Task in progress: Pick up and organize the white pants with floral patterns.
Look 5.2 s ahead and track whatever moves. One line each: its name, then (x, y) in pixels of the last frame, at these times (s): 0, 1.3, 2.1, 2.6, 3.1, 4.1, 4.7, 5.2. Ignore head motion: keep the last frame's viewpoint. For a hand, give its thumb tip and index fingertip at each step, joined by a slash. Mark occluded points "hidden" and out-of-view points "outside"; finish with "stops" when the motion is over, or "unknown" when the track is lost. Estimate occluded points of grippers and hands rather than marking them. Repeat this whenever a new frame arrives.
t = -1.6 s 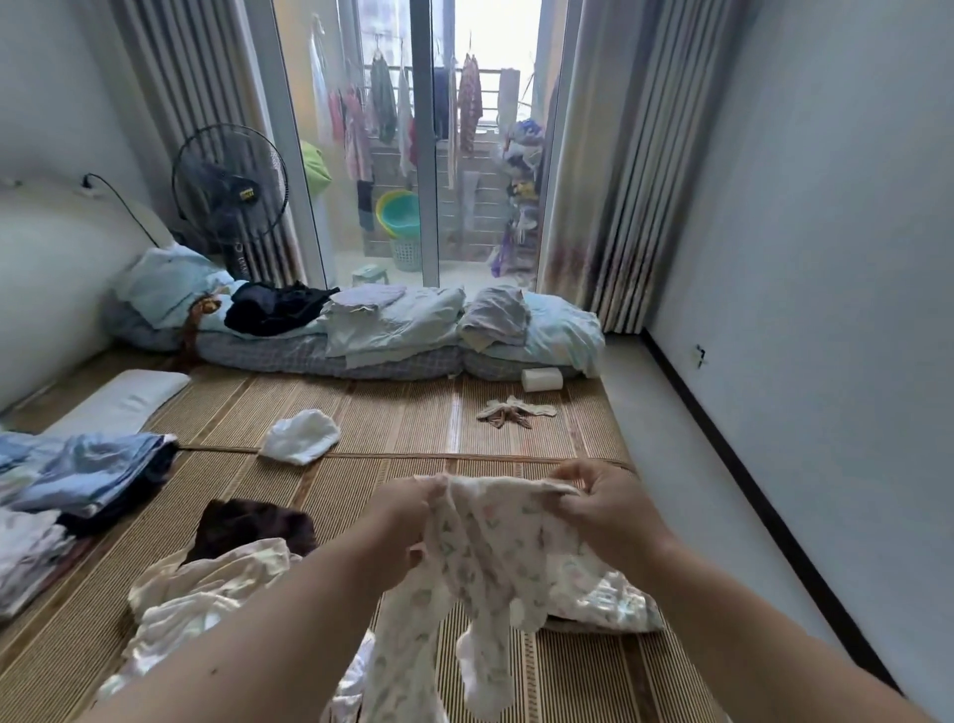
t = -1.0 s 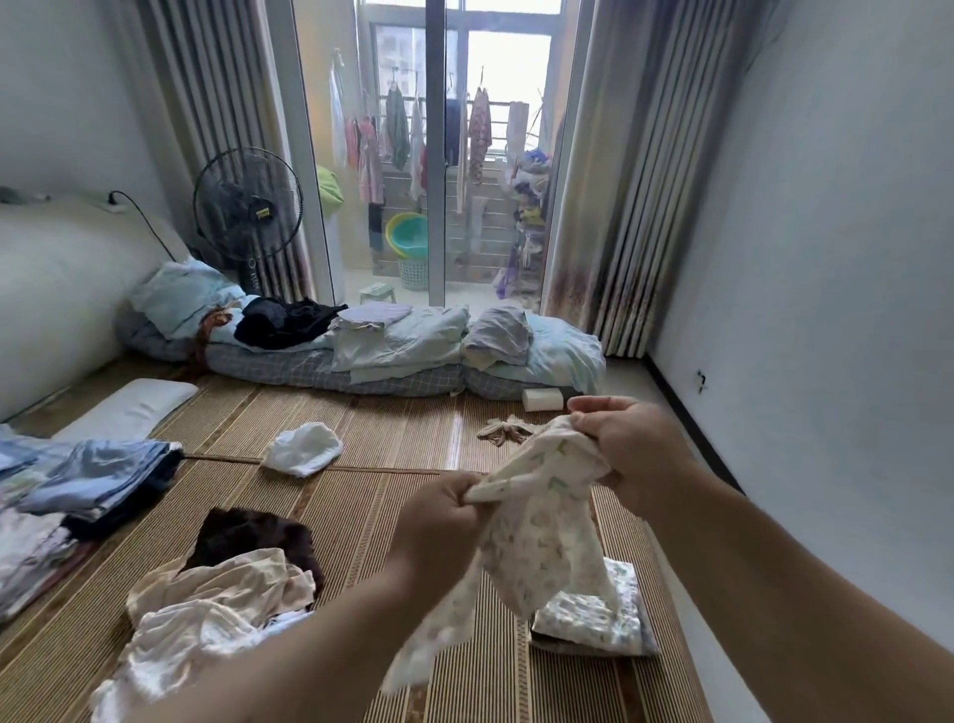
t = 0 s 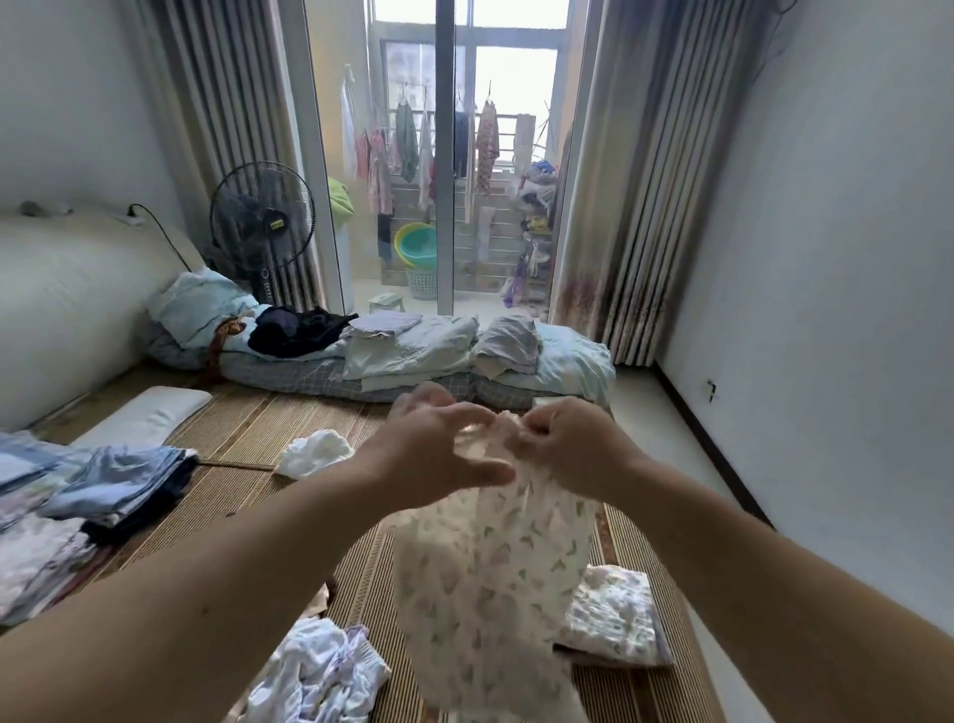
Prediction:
white floral pants: (492, 574) (462, 474) (504, 502) (450, 473) (473, 458) (474, 455) (458, 692) (457, 687)
left hand: (512, 468)/(490, 417) (439, 353)/(441, 370) (503, 406)/(458, 419) (492, 401)/(449, 403) (458, 377)/(449, 334) (467, 451)/(446, 450) outside (445, 701)/(432, 659)
right hand: (498, 432)/(533, 463) (493, 355)/(495, 356) (506, 387)/(507, 377) (499, 410)/(499, 387) (488, 365)/(484, 305) (492, 448)/(489, 444) outside (469, 686)/(475, 644)

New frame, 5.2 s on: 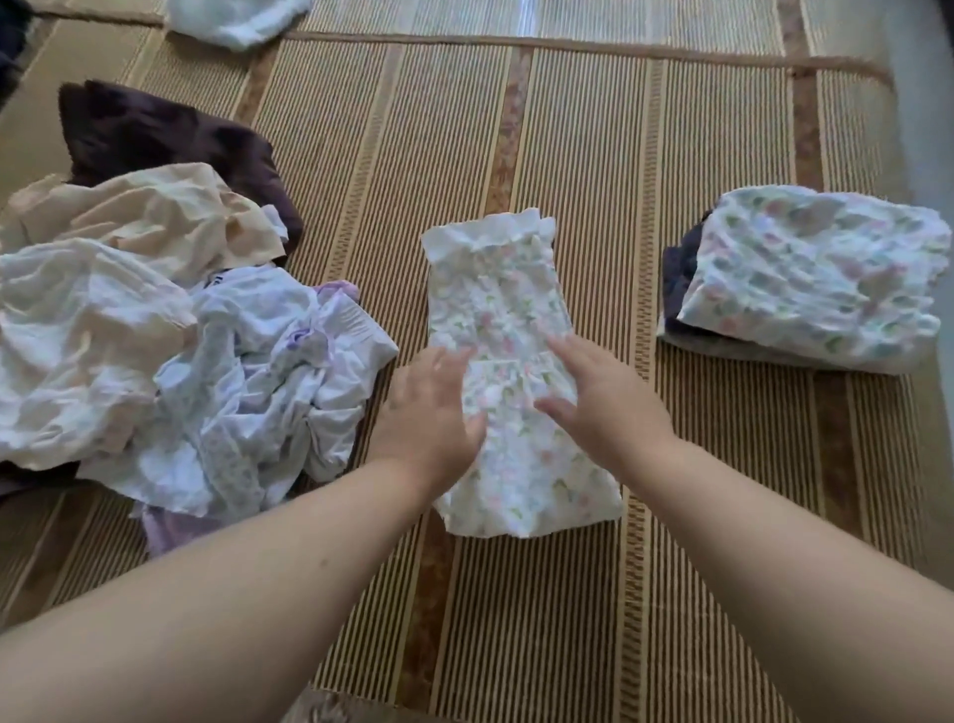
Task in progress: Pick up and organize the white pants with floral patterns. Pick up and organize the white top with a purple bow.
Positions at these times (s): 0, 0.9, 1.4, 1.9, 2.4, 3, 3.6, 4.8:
white floral pants: (510, 388) (497, 461) (479, 455) (511, 471) (526, 477) (937, 229) (915, 245) hidden
white top with purple bow: (238, 388) (238, 388) (238, 388) (238, 388) (238, 388) (238, 388) (238, 388) (181, 387)
left hand: (488, 407)/(465, 343) (472, 532)/(446, 555) (449, 393)/(433, 335) (488, 481)/(457, 417) (505, 468)/(473, 369) (833, 242)/(819, 126) (832, 302)/(786, 207) (215, 453)/(237, 447)
right hand: (533, 390)/(545, 325) (601, 511)/(616, 534) (531, 386)/(561, 346) (571, 474)/(608, 422) (558, 483)/(562, 417) (927, 258)/outside (820, 312)/(914, 192) (272, 334)/(296, 356)

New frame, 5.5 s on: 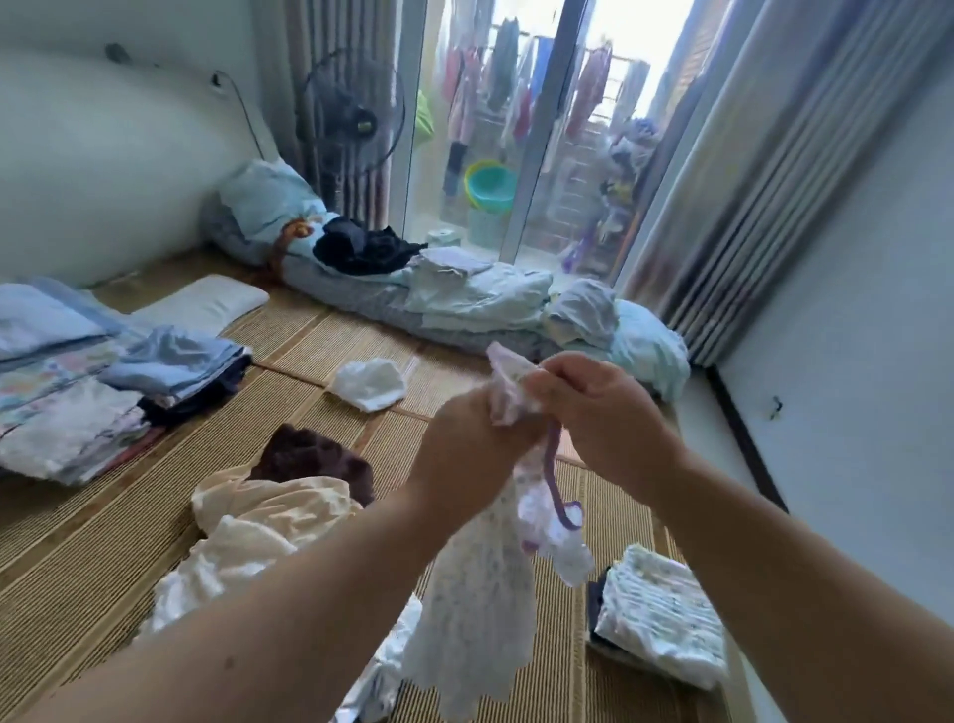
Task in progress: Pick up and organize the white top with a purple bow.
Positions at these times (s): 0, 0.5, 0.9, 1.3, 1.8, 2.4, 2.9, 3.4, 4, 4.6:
white top with purple bow: (492, 552) (598, 567) (709, 581) (713, 554) (628, 520) (594, 521) outside outside (526, 715) outside
left hand: (558, 422)/(536, 432) (630, 381)/(614, 384) (552, 435)/(567, 408) (585, 380)/(587, 402) (552, 360)/(556, 379) (522, 475)/(512, 488) outside (475, 688)/(471, 701) outside/(511, 696) outside
right hand: (524, 369)/(526, 393) (713, 552)/(708, 567) (862, 440)/(844, 435) (899, 445)/(887, 442) (789, 460)/(750, 435) (697, 566)/(657, 536) outside outside/(594, 714) outside/(541, 707) outside/(610, 697)

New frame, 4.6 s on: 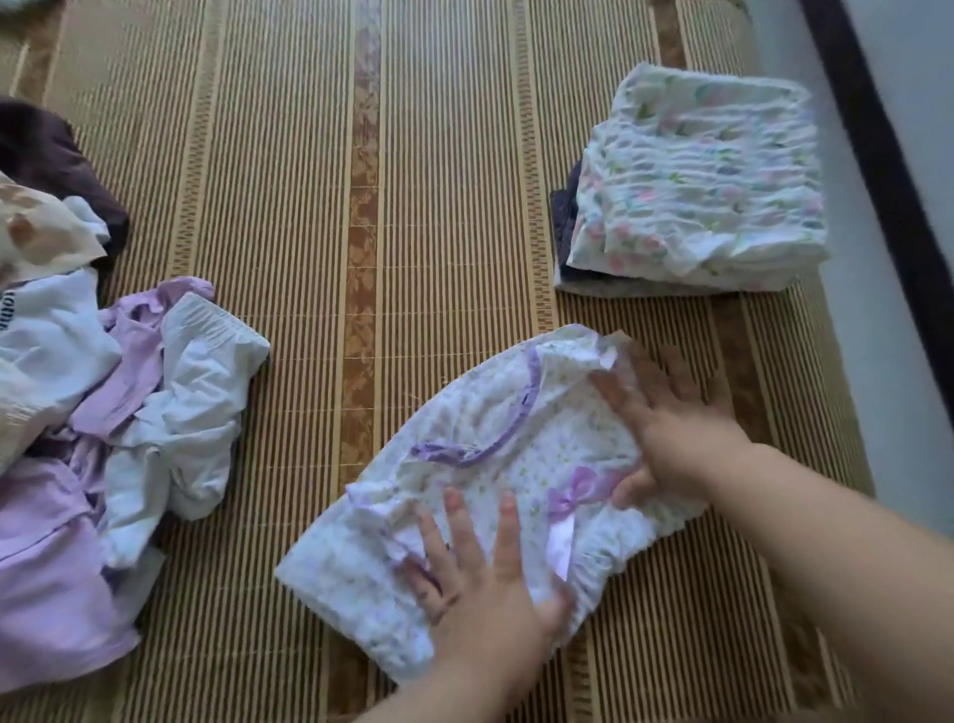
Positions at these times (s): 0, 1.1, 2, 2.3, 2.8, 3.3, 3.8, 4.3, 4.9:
white top with purple bow: (499, 484) (524, 524) (552, 487) (543, 562) (545, 514) (555, 524) (709, 217) (688, 203) (700, 160)
left hand: (578, 586)/(514, 503) (365, 610)/(344, 624) (424, 520)/(494, 508) (454, 582)/(424, 596) (538, 494)/(470, 419) (509, 540)/(462, 406) (696, 204)/(705, 23) (675, 185)/(648, 109) (701, 191)/(663, 38)
right hand: (600, 497)/(602, 356) (501, 696)/(472, 673) (597, 673)/(574, 572) (633, 652)/(610, 646) (618, 534)/(649, 530) (631, 539)/(694, 452) (865, 184)/outside (773, 174)/(881, 58) (715, 136)/outside

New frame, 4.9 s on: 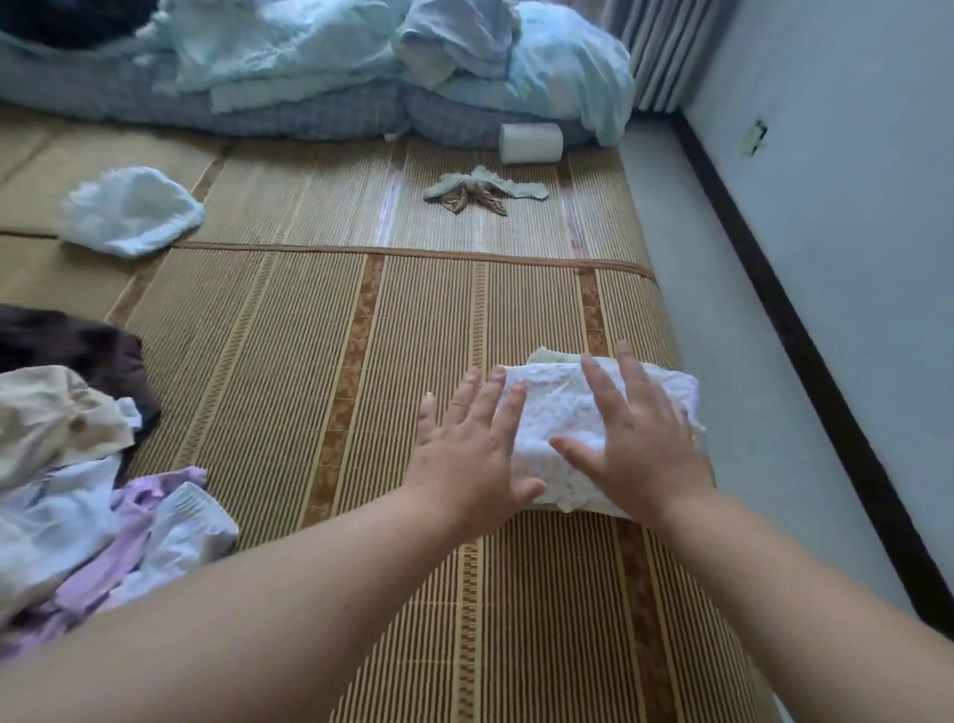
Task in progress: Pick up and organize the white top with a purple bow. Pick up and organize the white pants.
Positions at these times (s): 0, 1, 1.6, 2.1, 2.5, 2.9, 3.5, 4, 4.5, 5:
white top with purple bow: (566, 425) hidden (596, 432) stops
plain white pants: (179, 540) (98, 625) hidden hidden hidden hidden hidden hidden outside (307, 596)
left hand: (544, 466)/(516, 368) outside/(35, 627) unknown
right hand: (549, 431)/(585, 349) (165, 561)/(170, 560) unknown

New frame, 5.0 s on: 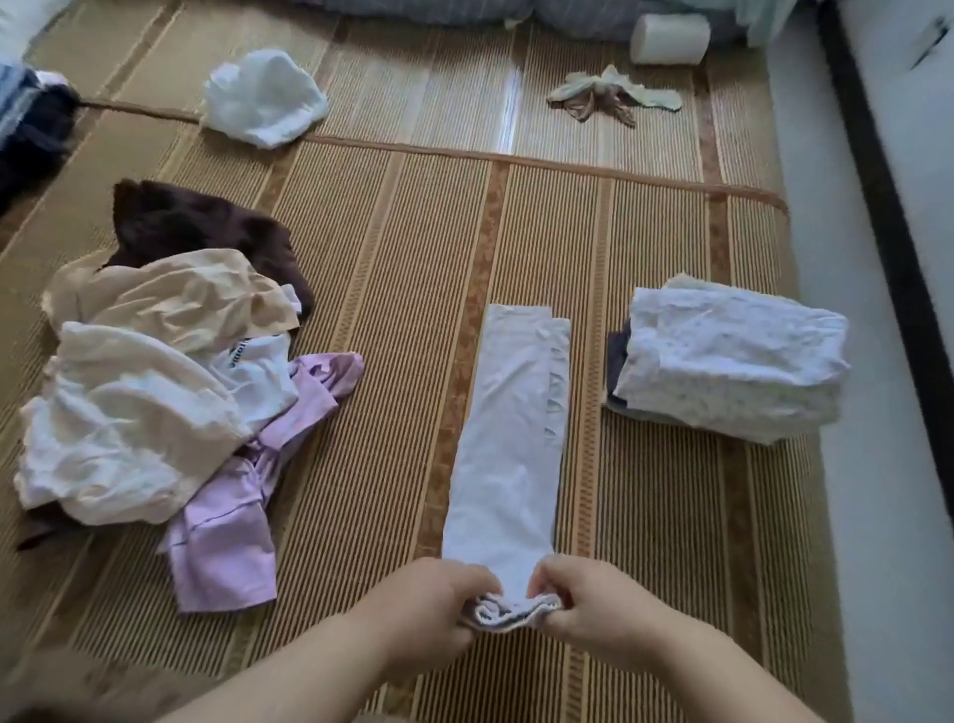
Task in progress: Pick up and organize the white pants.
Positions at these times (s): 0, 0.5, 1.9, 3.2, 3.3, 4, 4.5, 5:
plain white pants: (510, 462) (513, 438) (495, 457) (616, 477) (651, 473) (761, 356) (767, 352) (650, 339)
left hand: (480, 617)/(505, 595) (496, 436)/(487, 390) (458, 400)/(442, 384) (572, 496)/(564, 419) (596, 490)/(546, 381) (736, 377)/(702, 299) (737, 400)/(714, 306) (354, 484)/(311, 409)
right hand: (533, 611)/(532, 609) (539, 439)/(558, 393) (523, 403)/(540, 377) (639, 454)/(677, 368) (683, 454)/(709, 374) (751, 362)/(801, 328) (735, 388)/(759, 329) (377, 468)/(364, 395)

